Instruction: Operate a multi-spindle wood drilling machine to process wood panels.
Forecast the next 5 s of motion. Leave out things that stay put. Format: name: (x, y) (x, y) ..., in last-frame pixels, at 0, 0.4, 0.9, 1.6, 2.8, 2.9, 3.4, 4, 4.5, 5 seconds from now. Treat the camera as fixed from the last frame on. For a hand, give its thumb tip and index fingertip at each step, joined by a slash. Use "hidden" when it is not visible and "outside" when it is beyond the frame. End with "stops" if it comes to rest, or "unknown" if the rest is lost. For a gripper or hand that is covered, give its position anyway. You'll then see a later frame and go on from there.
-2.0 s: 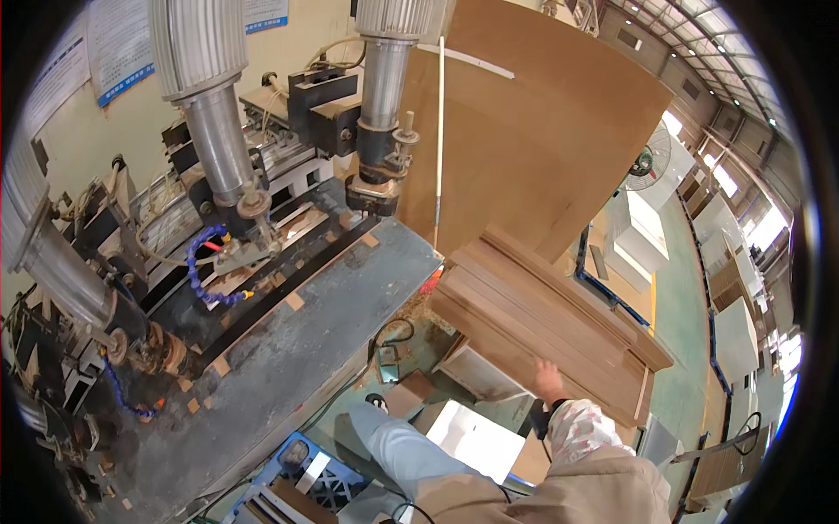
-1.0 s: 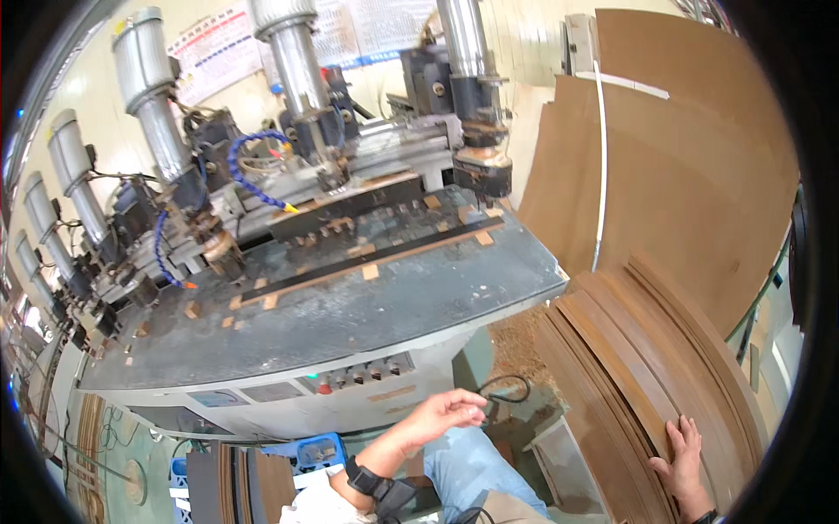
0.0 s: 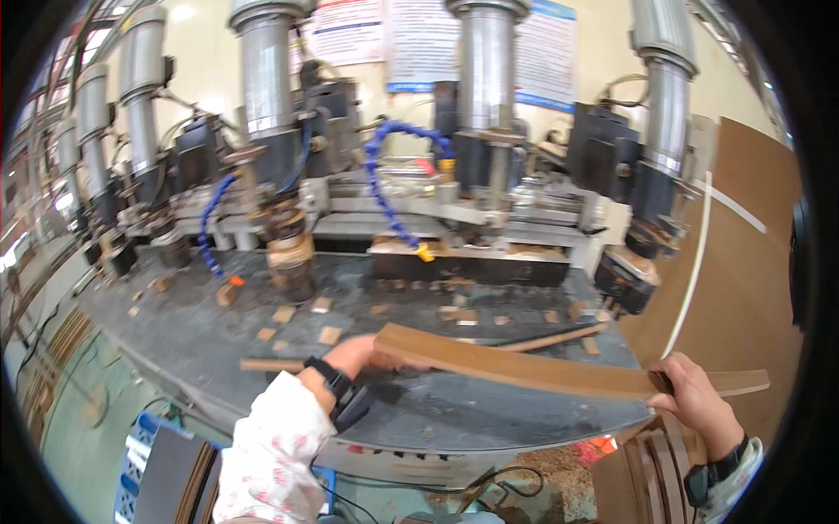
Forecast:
dark-faced wood strip: (439, 359) (329, 494) outside outside (229, 518) hidden hidden hidden hidden hidden
brown wood strip: (596, 381) (468, 345) (457, 326) (429, 317) (445, 312) (445, 312) (445, 312) (442, 323) (424, 365) (301, 514)
brown wood strip: hidden hidden hidden hidden hidden hidden (687, 512) (691, 512) (628, 410) (460, 357)
left hand: (420, 370)/(419, 365) outside outside outside outside unknown
right hand: (646, 408)/(659, 373) (477, 361)/(477, 338) (496, 342)/(502, 323) (500, 339)/(502, 317) (675, 451)/(682, 432) (716, 483)/(727, 466) unknown

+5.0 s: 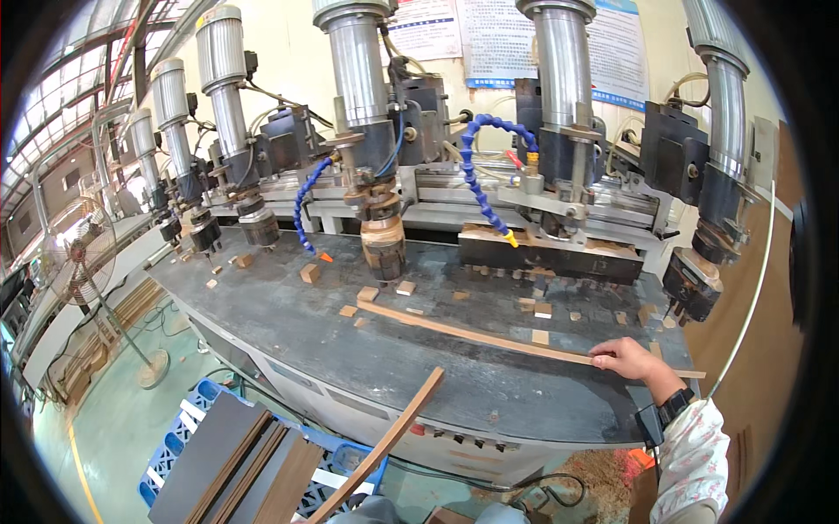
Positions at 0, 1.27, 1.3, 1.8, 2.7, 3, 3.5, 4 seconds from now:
brown wood strip: (351, 485) outside outside (302, 502) hidden hidden hidden hidden
brown wood strip: (537, 350) (503, 292) (503, 292) (503, 292) (527, 323) (531, 324) (371, 454) (289, 499)
brown wood strip: hidden hidden hidden hidden (705, 504) (695, 418) (537, 350) (539, 321)
left hand: outside outside outside outside (504, 336)/(496, 306) (514, 325)/(510, 310) (303, 488)/(306, 466) outside
right hand: (595, 363)/(594, 357) (618, 397)/(622, 381) (619, 396)/(624, 380) (701, 466)/(720, 441) unknown

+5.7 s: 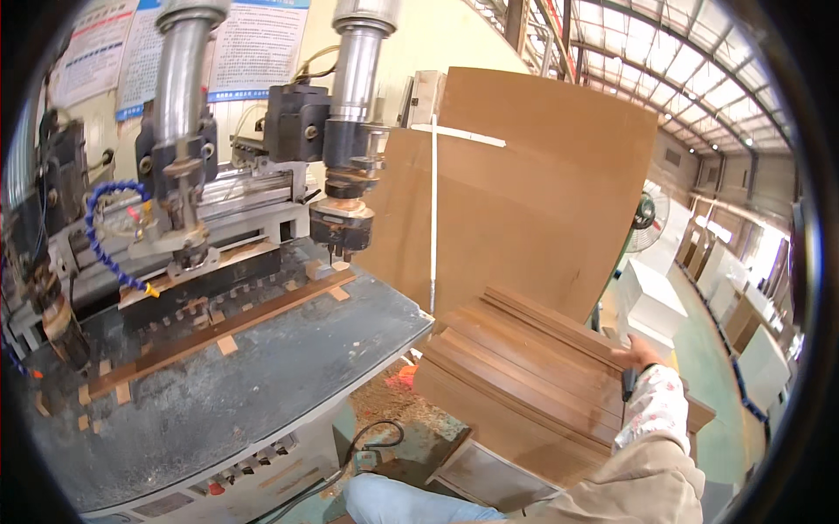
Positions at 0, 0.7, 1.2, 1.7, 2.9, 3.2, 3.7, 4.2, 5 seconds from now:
brown wood strip: (216, 333) (221, 337) (227, 487) outside outside hidden hidden hidden hidden
brown wood strip: (596, 343) (467, 301) (275, 332) (214, 333) (211, 329) (211, 329) (211, 329) (218, 333) outside
brown wood strip: hidden hidden hidden hidden hidden hidden (589, 344) (513, 317) (228, 336)
right hand: (618, 352)/(633, 335) (571, 321)/(568, 292) (328, 322)/(315, 304) (258, 326)/(250, 310) (324, 372)/(316, 356) (385, 371)/(376, 345) (625, 369)/(630, 364) (612, 330)/(610, 303) (271, 327)/(260, 310)

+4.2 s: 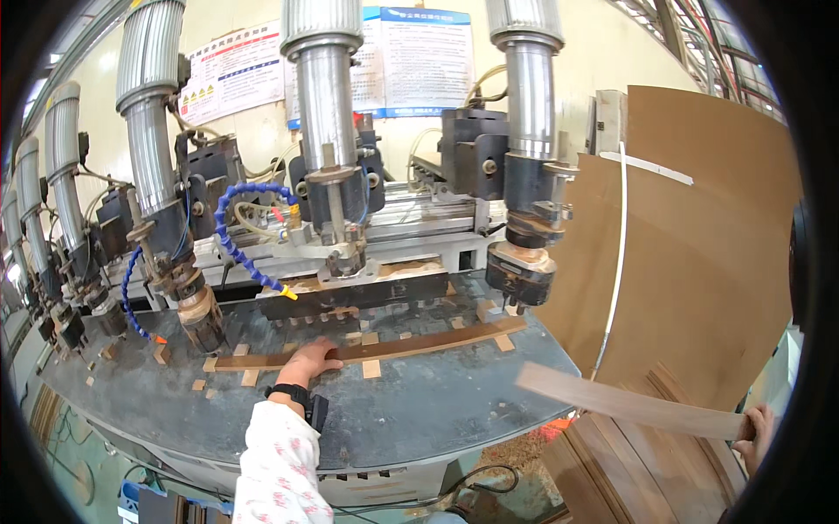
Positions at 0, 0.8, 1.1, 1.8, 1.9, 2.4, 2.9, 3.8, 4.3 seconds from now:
brown wood strip: (367, 351) outside outside outside outside outside outside hidden hidden
brown wood strip: (662, 415) (377, 356) (379, 341) (361, 351) (356, 353) (362, 337) (362, 337) (362, 337) (354, 353)
brown wood strip: hidden hidden hidden hidden hidden hidden hidden (723, 459) (647, 362)
left hand: (341, 362)/(335, 347) outside outside outside outside outside outside (291, 381)/(286, 359) (331, 365)/(325, 350)
right hand: (740, 451)/(752, 418) (422, 360)/(416, 341) (411, 350)/(404, 330) (421, 352)/(416, 337) (418, 354)/(413, 336) (440, 430)/(439, 408) (446, 428)/(448, 403) unknown

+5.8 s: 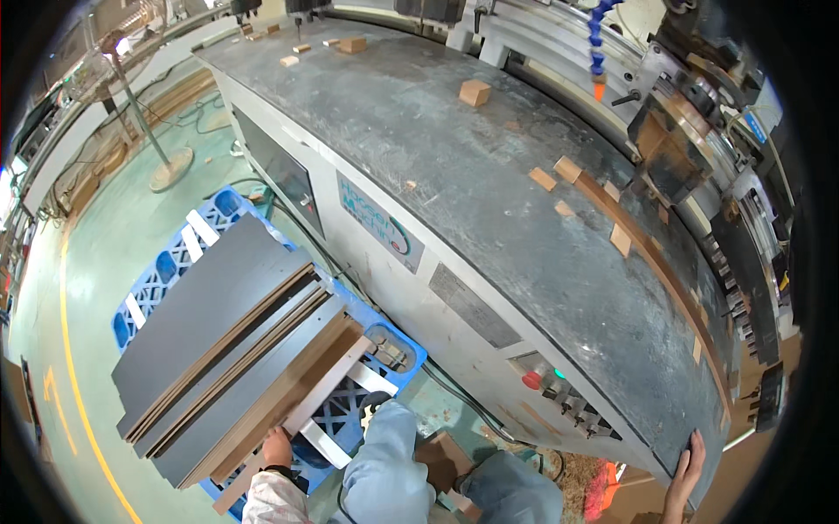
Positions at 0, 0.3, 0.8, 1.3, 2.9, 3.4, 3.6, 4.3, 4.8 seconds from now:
brown wood strip: (679, 291) (679, 291) (679, 291) (679, 291) (330, 414) (332, 429) (345, 424) (297, 447) (271, 417)
left hand: (285, 438)/(280, 433) (276, 423)/(276, 422) (313, 379)/(304, 374) (591, 273)/(583, 272) (277, 471)/(270, 455) (304, 467)/(303, 454) (314, 456)/(316, 443) (285, 470)/(274, 461) (262, 430)/(254, 421)
right hand: (687, 453)/(693, 436) (693, 454)/(696, 439) (670, 473)/(684, 450) unknown

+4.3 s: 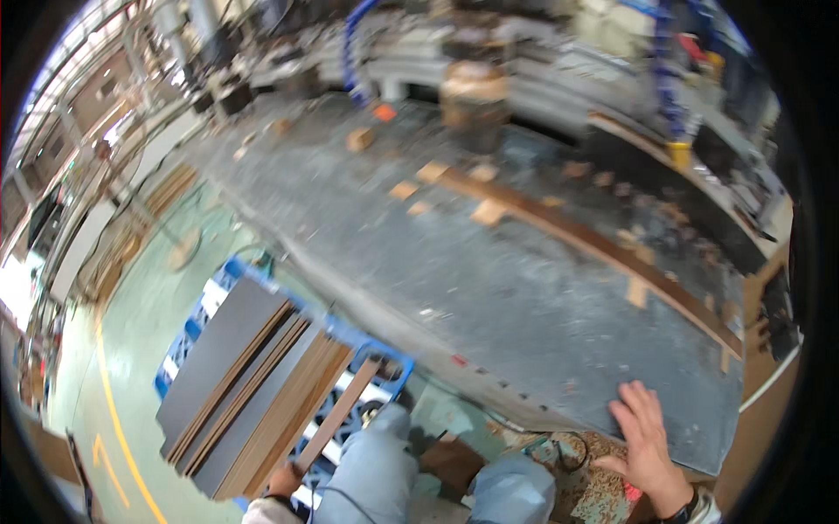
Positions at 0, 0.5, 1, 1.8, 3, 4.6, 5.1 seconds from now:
brown wood strip: (308, 456) (295, 443) (318, 388) hidden hidden hidden hidden
brown wood strip: (616, 255) (616, 255) (616, 255) (616, 255) (615, 266) (302, 448) (290, 439)
left hand: (300, 477)/(291, 471) (287, 453)/(280, 447) (311, 402)/(309, 407) (650, 471)/(639, 480) (594, 264)/(591, 241) (299, 461)/(292, 458) (299, 444)/(298, 445)
right hand: (601, 457)/(620, 400) (621, 437)/(629, 388) (607, 440)/(622, 382) unknown

